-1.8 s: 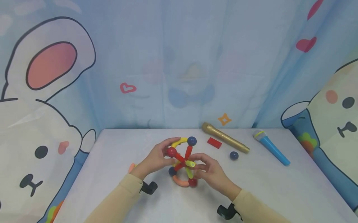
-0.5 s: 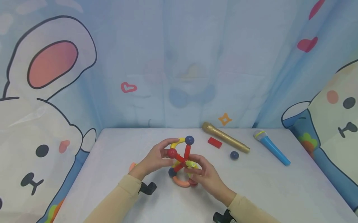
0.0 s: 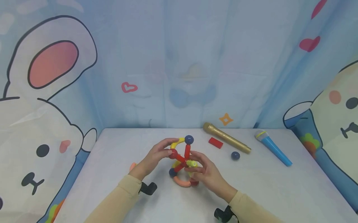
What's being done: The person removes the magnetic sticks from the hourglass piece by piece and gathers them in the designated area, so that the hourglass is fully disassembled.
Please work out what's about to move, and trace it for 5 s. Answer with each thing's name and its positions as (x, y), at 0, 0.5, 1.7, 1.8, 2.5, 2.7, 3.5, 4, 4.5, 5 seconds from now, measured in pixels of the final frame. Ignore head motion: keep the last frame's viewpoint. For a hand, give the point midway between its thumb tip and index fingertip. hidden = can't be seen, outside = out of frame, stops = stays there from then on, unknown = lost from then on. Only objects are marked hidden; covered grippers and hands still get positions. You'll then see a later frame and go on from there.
magnetic stick hourglass: (183, 167) (183, 167) (183, 173) (184, 174) (185, 172) stops
red magnetic ball: (173, 154) (172, 156) (173, 169) (174, 170) (177, 168) (180, 169) (184, 168) stops
yellow curved magnetic stick: (177, 142) (174, 143) (168, 158) (169, 158) (170, 157) (171, 157) (174, 156) stops
blue magnetic ball: (189, 140) (184, 139) (177, 146) (177, 147) (176, 145) (177, 144) stops
red magnetic stick: (180, 159) (179, 160) (180, 168) (181, 169) hidden hidden hidden hidden hidden hidden
red magnetic stick: (187, 151) (184, 151) (182, 157) (182, 158) (182, 155) (183, 155) stops
left hand: (186, 145) (184, 142) (186, 156) (186, 157) (187, 155) (188, 155) (191, 155) (191, 153) stops
right hand: (199, 160) (199, 159) (197, 164) (198, 164) (202, 162) (203, 161) (198, 163) (192, 167) stops

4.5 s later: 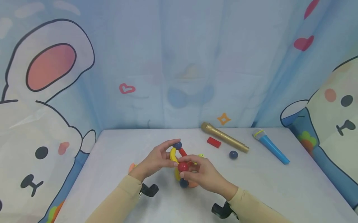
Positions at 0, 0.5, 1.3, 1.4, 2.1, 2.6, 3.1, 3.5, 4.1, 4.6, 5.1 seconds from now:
red magnetic ball: (183, 167) (184, 166) (188, 166) (188, 166) (189, 166) (199, 159) (245, 153) (245, 155) stops
right hand: (189, 166) (190, 165) (193, 164) (194, 164) (195, 163) (206, 156) (250, 150) (252, 154) (253, 155) (255, 154) (218, 152)

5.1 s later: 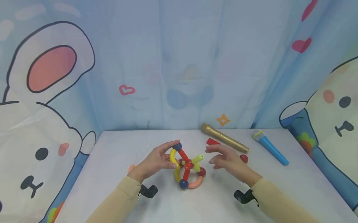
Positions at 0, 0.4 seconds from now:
right hand: (217, 152) (201, 144)

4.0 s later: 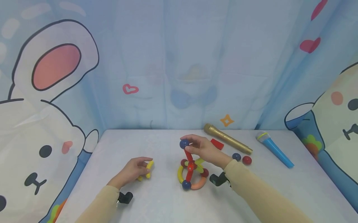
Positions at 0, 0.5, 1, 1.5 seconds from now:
left hand: (162, 163) (159, 162) (158, 163) (190, 153)

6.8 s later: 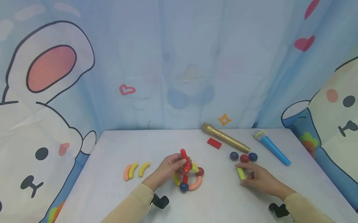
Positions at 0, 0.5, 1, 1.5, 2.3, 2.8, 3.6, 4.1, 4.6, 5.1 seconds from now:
red magnetic stick: (188, 166) (188, 166) (188, 166) (193, 161) (236, 163) (252, 173) (249, 174) stops
left hand: (198, 159) (198, 159) (198, 160) (198, 160) (199, 162) (199, 162) (199, 163) (200, 164) (201, 167) (201, 167)
right hand: (245, 172) (248, 170) (205, 166) (198, 162) (239, 160) (254, 171) (256, 174) (215, 155) (192, 159) (197, 149)

